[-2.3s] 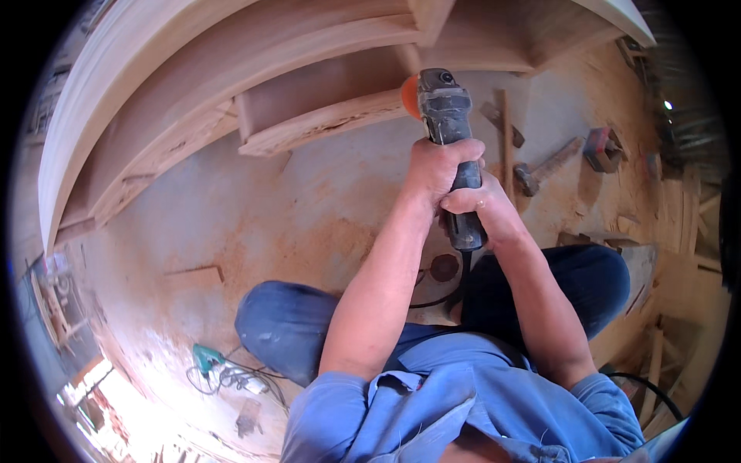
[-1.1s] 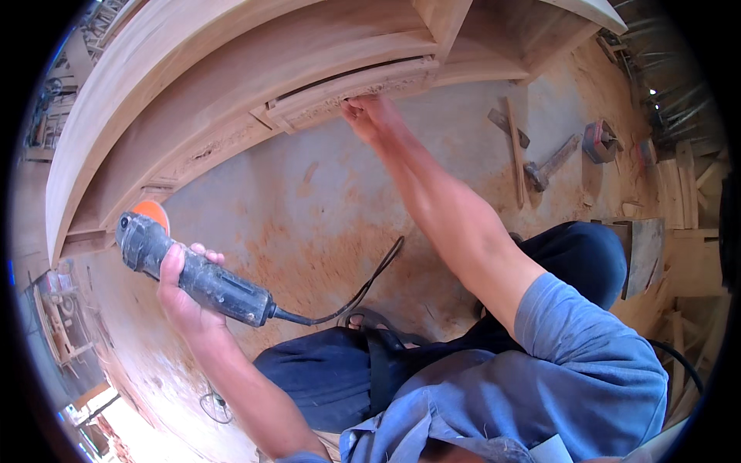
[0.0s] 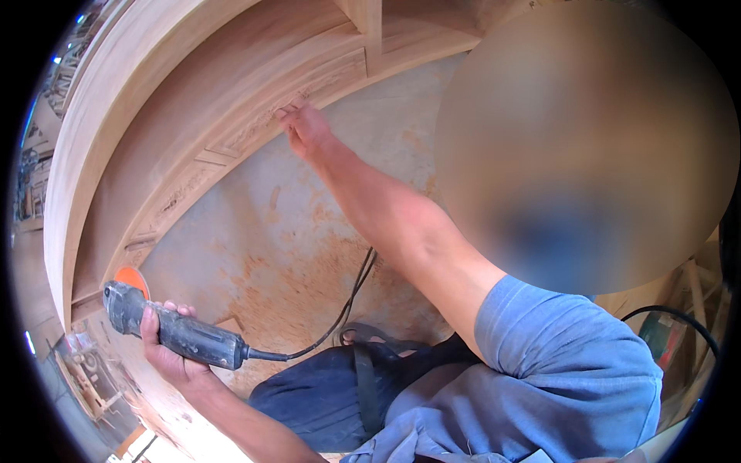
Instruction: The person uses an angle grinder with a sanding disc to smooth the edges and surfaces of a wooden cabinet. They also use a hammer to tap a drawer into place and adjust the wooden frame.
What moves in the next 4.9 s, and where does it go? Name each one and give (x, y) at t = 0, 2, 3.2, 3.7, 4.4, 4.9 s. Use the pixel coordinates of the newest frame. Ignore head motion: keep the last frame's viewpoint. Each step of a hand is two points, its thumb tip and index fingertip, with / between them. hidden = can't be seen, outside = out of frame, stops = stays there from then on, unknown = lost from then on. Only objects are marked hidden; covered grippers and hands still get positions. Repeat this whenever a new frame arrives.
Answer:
angle grinder with orange sanding disc: (171, 328) (219, 289) (269, 207) (338, 172) (364, 162) (369, 164)
carved wooden drawer: (292, 102) (303, 136) stops
left hand: (147, 310)/(155, 306) (210, 266)/(219, 260) (271, 184)/(286, 184) (351, 152)/(360, 157) (383, 140)/(388, 145) (390, 145)/(393, 150)
right hand: (278, 122)/(285, 105) (313, 172)/(311, 161) (273, 229)/(281, 215) (348, 198)/(348, 185) (380, 183)/(376, 172) (387, 187)/(383, 175)

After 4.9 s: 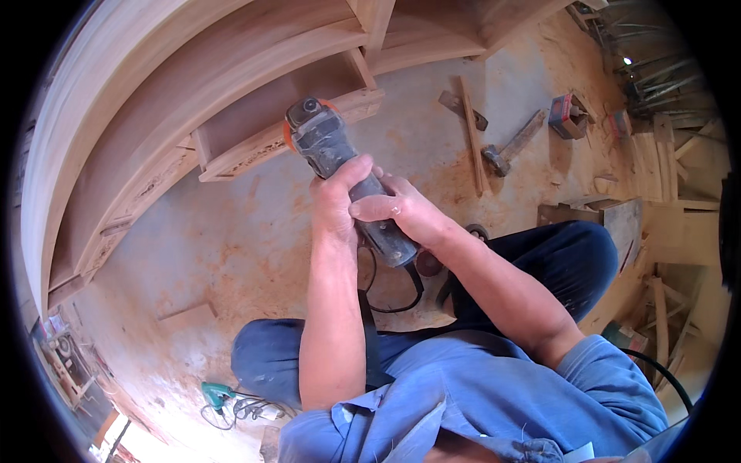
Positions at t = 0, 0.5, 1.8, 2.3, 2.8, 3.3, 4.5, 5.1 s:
angle grinder with orange sanding disc: (347, 176) (367, 160) (298, 186) (389, 155) (463, 169) (365, 208) (243, 294) (253, 289)
carved wooden drawer: (284, 134) (284, 134) (284, 134) (284, 134) (284, 134) (284, 134) (279, 95) (278, 98)
left hand: (370, 159)/(372, 162) (379, 148)/(378, 155) (300, 172)/(309, 174) (409, 142)/(408, 147) (438, 146)/(470, 163) (385, 209)/(388, 205) (242, 278)/(243, 286) (94, 182)/(57, 160)
right hand: (365, 204)/(360, 185) (372, 190)/(367, 182) (298, 219)/(301, 201) (398, 181)/(390, 177) (473, 202)/(443, 201) (404, 195)/(403, 209) (291, 99)/(292, 82) outside

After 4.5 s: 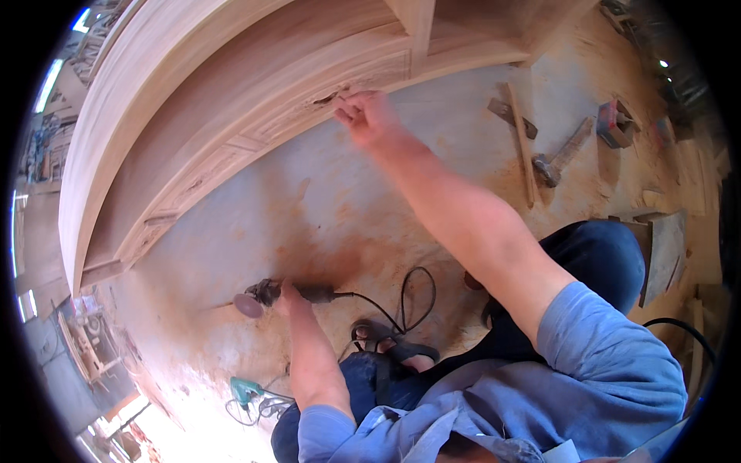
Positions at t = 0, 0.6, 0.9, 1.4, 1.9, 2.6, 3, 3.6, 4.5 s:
carved wooden drawer: (331, 98) (330, 101) (330, 101) (330, 101) (315, 74) (308, 72) (311, 71) (315, 71) (316, 84)
long wooden cabinet: (220, 98) (220, 98) (207, 79) (202, 73) (215, 83) (219, 82) (215, 84) (213, 94) (224, 90)
left hand: (287, 278)/(287, 286) (142, 165)/(105, 139) (125, 176)/(108, 142) (94, 144)/(93, 102) (103, 91)/(106, 71) (99, 90)/(102, 82) (100, 87)/(103, 79) (110, 81)/(107, 79) (97, 116)/(94, 104)
right hand: (344, 102)/(344, 86) outside outside outside outside (434, 73)/(449, 38) (436, 72)/(451, 38) (445, 71)/(453, 36) (435, 81)/(449, 44)

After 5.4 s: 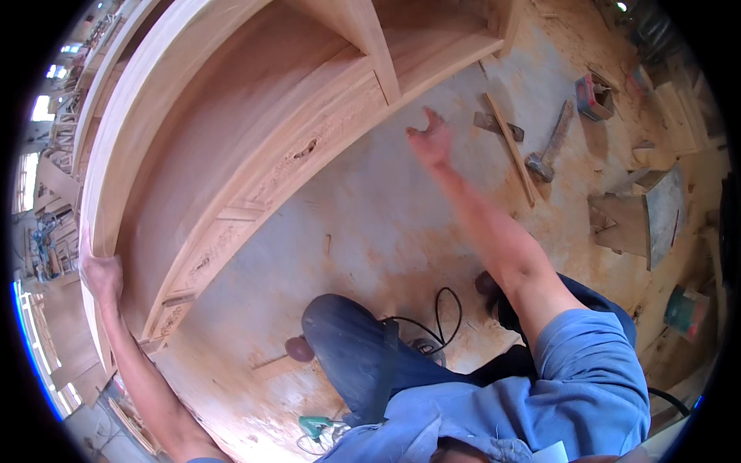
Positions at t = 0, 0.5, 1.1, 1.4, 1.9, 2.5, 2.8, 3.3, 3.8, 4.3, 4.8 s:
carved wooden drawer: (306, 148) (306, 148) (325, 157) (329, 171) (310, 161) stops
long wooden cabinet: (203, 162) (253, 154) stops
wooden-handled hammer: (551, 144) (551, 144) (551, 144) (551, 144) (551, 144) (551, 144) (551, 144) (557, 188) (506, 189) (341, 163) (367, 178)
left hand: (103, 255)/(86, 226) (119, 253)/(100, 227) (122, 254)/(97, 235) (121, 261)/(97, 244) (121, 265)/(97, 246) (131, 256)/(99, 227) (161, 76)/(166, 41) (228, 9)/outside (229, 6)/outside (221, 11)/outside (215, 14)/outside
right hand: (404, 132)/(419, 109) (346, 171)/(342, 165) (320, 159)/(331, 160) (331, 181)/(342, 180) (310, 161)/(319, 157) (535, 138)/(531, 134) (545, 166)/(538, 148) (542, 205)/(545, 184) (490, 184)/(497, 182) (379, 139)/(368, 142) (395, 157)/(385, 161)

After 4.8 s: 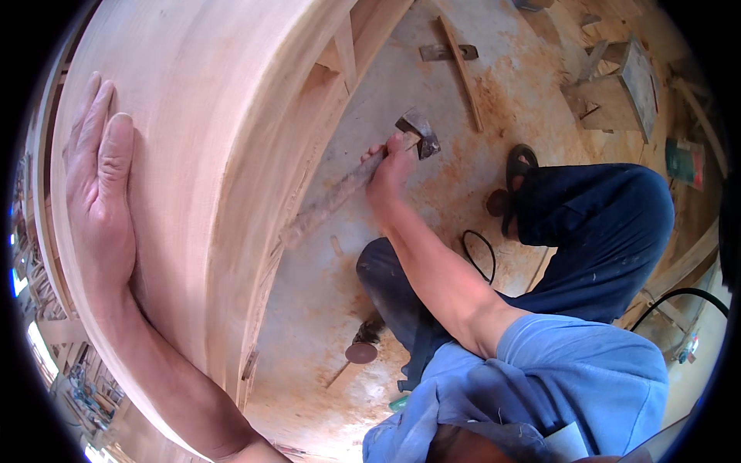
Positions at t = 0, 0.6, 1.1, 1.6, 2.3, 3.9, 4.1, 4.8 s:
carved wooden drawer: (303, 183) (303, 183) (303, 183) (303, 183) (303, 183) (306, 162) (303, 172) (292, 138)
wooden-handled hammer: (365, 174) (341, 166) (379, 175) (417, 173) (325, 218) (461, 88) stops
left hand: (122, 127)/(106, 87) (134, 118)/(120, 72) (133, 115)/(113, 71) (152, 353)/(128, 331) (147, 383)/(150, 369) (147, 379)/(134, 366) (147, 387)/(135, 374) (407, 317)/(399, 316)
right hand: (371, 135)/(365, 143) (347, 125)/(345, 129) (392, 126)/(392, 133) (406, 191)/(395, 171) (328, 231)/(317, 220) (300, 176)/(301, 168) (301, 177)/(301, 169) (330, 134)/(321, 124)

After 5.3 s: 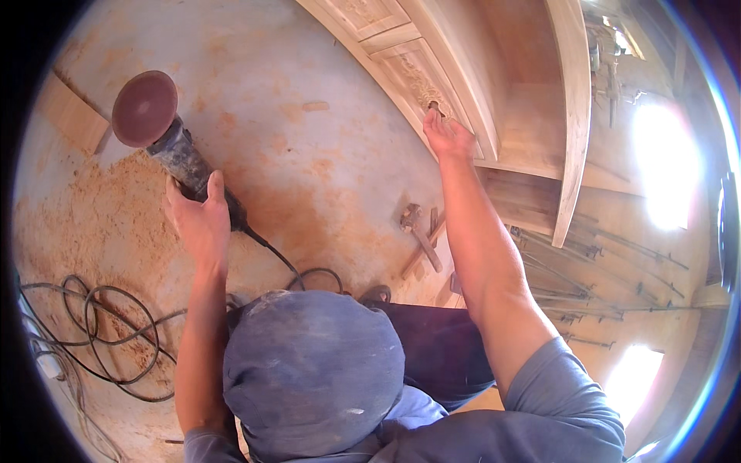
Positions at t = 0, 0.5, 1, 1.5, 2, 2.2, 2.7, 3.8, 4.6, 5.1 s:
angle grinder with orange sanding disc: (185, 162) (183, 171) (529, 169) (492, 254) (494, 202) (477, 167) (483, 154) (490, 164) (504, 189) (516, 232)
carved wooden drawer: (432, 102) (417, 103) (441, 130) stops
left hand: (215, 174)/(175, 172) (199, 178)/(190, 163) (488, 162)/(444, 129) (427, 179)/(421, 217) (475, 194)/(460, 192) (467, 158)/(450, 158) (458, 148)/(447, 153) (454, 157)/(440, 159) (465, 183)/(453, 184) (487, 235)/(476, 235)
right hand: (452, 119)/(441, 112) (432, 126)/(434, 119) (449, 238)/(381, 189) (425, 301)/(399, 244) (446, 243)/(426, 212) (439, 202)/(425, 173) (434, 191)/(418, 168) (436, 204)/(416, 178) (451, 224)/(435, 197) (472, 256)/(459, 241)

